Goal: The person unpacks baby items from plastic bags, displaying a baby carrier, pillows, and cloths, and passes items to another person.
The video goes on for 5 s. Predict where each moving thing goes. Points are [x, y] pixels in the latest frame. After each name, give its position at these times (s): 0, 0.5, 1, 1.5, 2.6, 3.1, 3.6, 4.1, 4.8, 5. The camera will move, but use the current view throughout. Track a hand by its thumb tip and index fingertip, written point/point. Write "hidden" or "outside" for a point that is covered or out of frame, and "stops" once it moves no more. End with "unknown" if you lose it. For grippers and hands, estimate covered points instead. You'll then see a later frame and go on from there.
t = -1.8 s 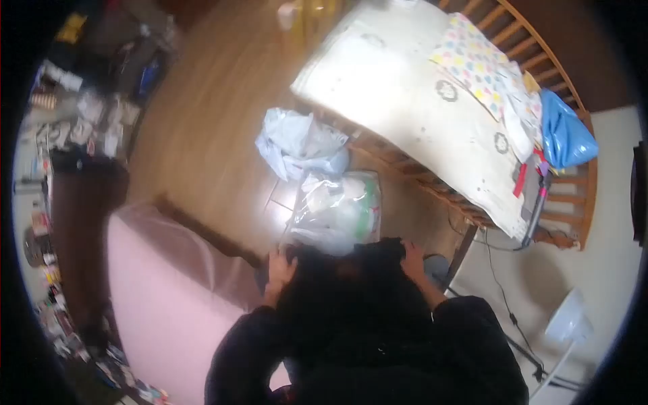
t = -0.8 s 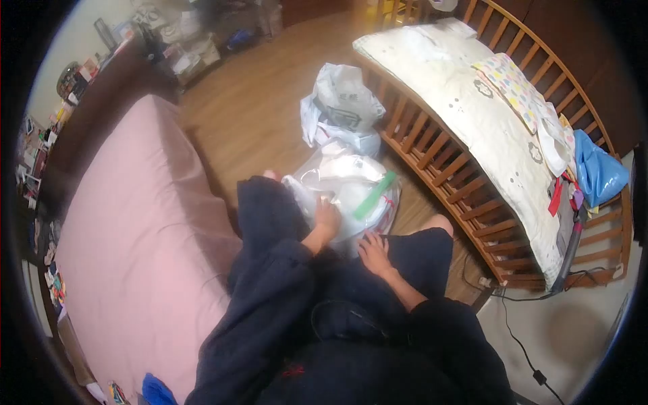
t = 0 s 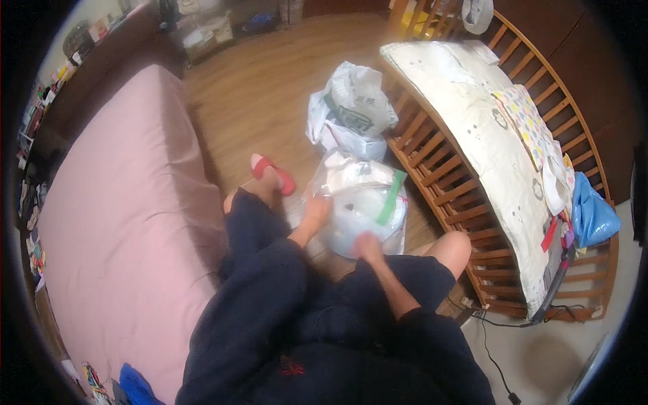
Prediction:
translucent zip bag with green stripe: [359, 190] [363, 189] [414, 161] [342, 156] [448, 179] [464, 154] [405, 213] [395, 218] [389, 212] [388, 217]
white and grey mesh baby carrier: [356, 176] [358, 177] [411, 166] [342, 174] [403, 188] [427, 166] [374, 215] [378, 221] [383, 227] [386, 226]
white plastic shopping bag: [359, 228] [370, 229] [376, 229] stops
left hand: [329, 207]/[331, 198] [344, 252]/[337, 236] [354, 185]/[354, 183] [385, 98]/[385, 114] [388, 152]/[382, 146] [414, 146]/[411, 141] [432, 163]/[428, 168] [391, 187]/[390, 182] [373, 167]/[362, 166] [378, 193]/[368, 197]
right hand: [353, 243]/[356, 243] [392, 188]/[391, 190] [483, 126]/[463, 115] [390, 174]/[401, 160] [517, 140]/[519, 140] [501, 117]/[502, 116] [440, 172]/[450, 161] [416, 177]/[426, 170] [401, 205]/[410, 205] [396, 198]/[405, 202]

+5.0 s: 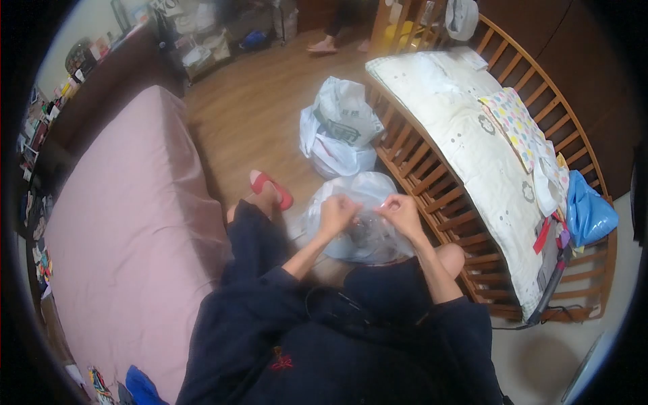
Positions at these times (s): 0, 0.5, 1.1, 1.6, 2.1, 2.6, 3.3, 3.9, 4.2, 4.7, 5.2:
translucent zip bag with green stripe: [368, 228] [370, 204] [394, 195] [372, 219] [378, 204] [368, 218] stops
white and grey mesh baby carrier: [370, 236] [361, 199] [396, 190] [516, 151] [604, 100] [533, 32] outside outside outside hidden outside
left hand: [360, 206]/[351, 210] [396, 204]/[399, 193] [355, 197]/[352, 160] [335, 211]/[327, 211] [363, 172]/[353, 161] outside unknown
right hand: [376, 210]/[385, 213] [379, 205]/[378, 190] [421, 186]/[410, 187] [577, 175]/[572, 153] unknown

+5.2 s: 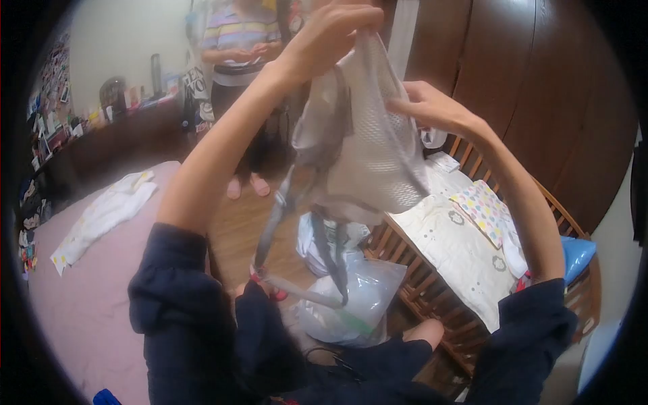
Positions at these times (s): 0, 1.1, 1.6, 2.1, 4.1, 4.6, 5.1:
white and grey mesh baby carrier: [359, 137] [404, 132] [395, 128] [436, 127] hidden [447, 248] [398, 251]
left hand: [368, 37]/[371, 32] [384, 54]/[403, 41] [238, 193]/[231, 176] [310, 240]/[323, 238] unknown
right hand: [382, 104]/[382, 98] [427, 52]/[428, 48] [411, 41]/[397, 60] [463, 60]/[450, 68] unknown

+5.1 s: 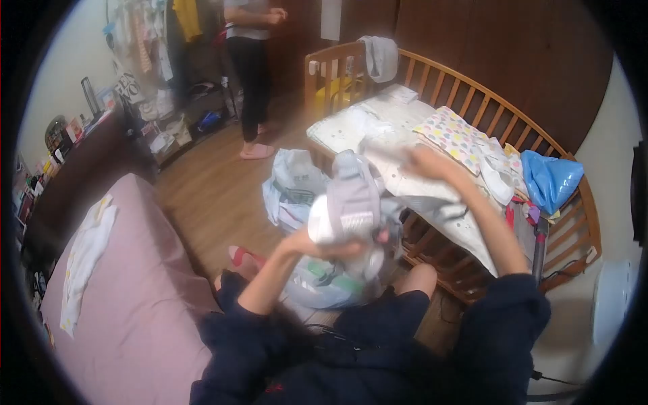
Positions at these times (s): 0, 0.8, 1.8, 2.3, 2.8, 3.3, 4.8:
translucent zip bag with green stripe: [326, 277] [326, 277] [340, 211] [340, 208] [323, 162] [322, 194] [313, 237]
white and grey mesh baby carrier: [354, 208] [355, 242] hidden hidden [351, 256] [355, 259] [316, 252]
left hand: [363, 249]/[381, 224] [364, 261]/[363, 241] [356, 201]/[355, 202] [344, 205]/[339, 208] [304, 205]/[313, 193] [330, 263]/[357, 230] [329, 217]/[340, 192]
right hand: [405, 166]/[400, 151] [373, 263]/[376, 245] unknown

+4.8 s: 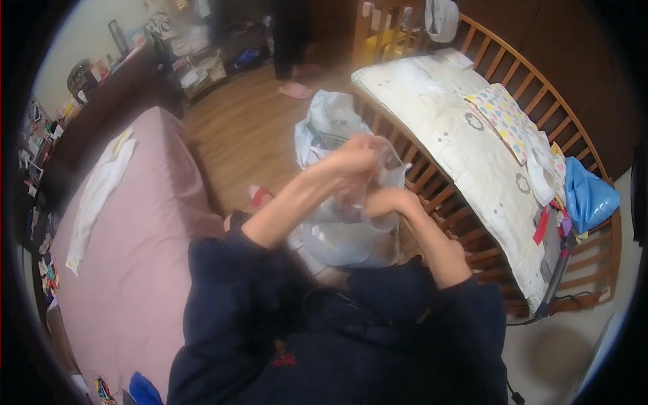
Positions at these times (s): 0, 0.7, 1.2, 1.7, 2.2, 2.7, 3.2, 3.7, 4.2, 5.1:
translucent zip bag with green stripe: [352, 192] [368, 189] [382, 157] [314, 171] [303, 174] [311, 193] [309, 183] [308, 183] [315, 185] [367, 196]
white and grey mesh baby carrier: [344, 208] [368, 195] [393, 144] [434, 148] [507, 117] [476, 13] [290, 3] [280, 21] [368, 2] [368, 2]
left hand: [369, 170]/[385, 143] [380, 158]/[405, 130] [315, 174]/[317, 160] [258, 154]/[265, 157] [250, 170]/[252, 178] [260, 187]/[263, 191] [256, 187]/[262, 187] [255, 186]/[260, 185] [258, 175]/[266, 170] [316, 217]/[313, 214]
right hand: [352, 196]/[342, 182] [381, 175]/[382, 167] [430, 155]/[425, 149] [483, 143]/[473, 149] [544, 99]/[532, 96] outside outside outside [357, 176]/[360, 150] [429, 196]/[423, 200]

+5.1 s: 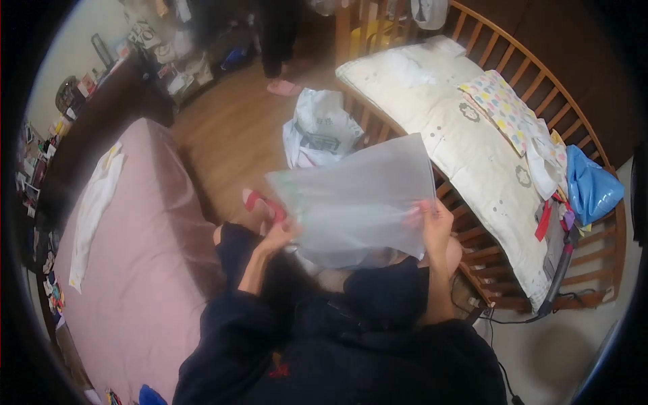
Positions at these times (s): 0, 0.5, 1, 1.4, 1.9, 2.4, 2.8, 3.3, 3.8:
translucent zip bag with green stripe: [356, 200] [410, 177] [453, 88] [415, 81] stops
white plastic shopping bag: [344, 255] [344, 255] [344, 255] [340, 215] [344, 224] [340, 216] [336, 214] [344, 253] [344, 253]
pale green panda baby pillow: hidden hidden hidden hidden [338, 215] [338, 215] [337, 219] [320, 252] [266, 184]
blue-edged patterned baby pillow: hidden hidden hidden hidden hidden hidden hidden [331, 211] [279, 231]
left hand: [303, 226]/[301, 223] [261, 223]/[264, 224] [270, 224]/[272, 219] [305, 229]/[308, 223] [342, 262]/[341, 264] [317, 217]/[315, 215] [337, 235]/[331, 228] [287, 211]/[290, 213] [200, 184]/[204, 176]
right hand: [421, 202]/[414, 206] [479, 192]/[467, 193] [479, 106]/[477, 102] [359, 180]/[356, 180] [365, 236]/[375, 226] [349, 218]/[363, 215] [343, 209]/[350, 210] [372, 195]/[375, 195] [365, 182]/[363, 179]

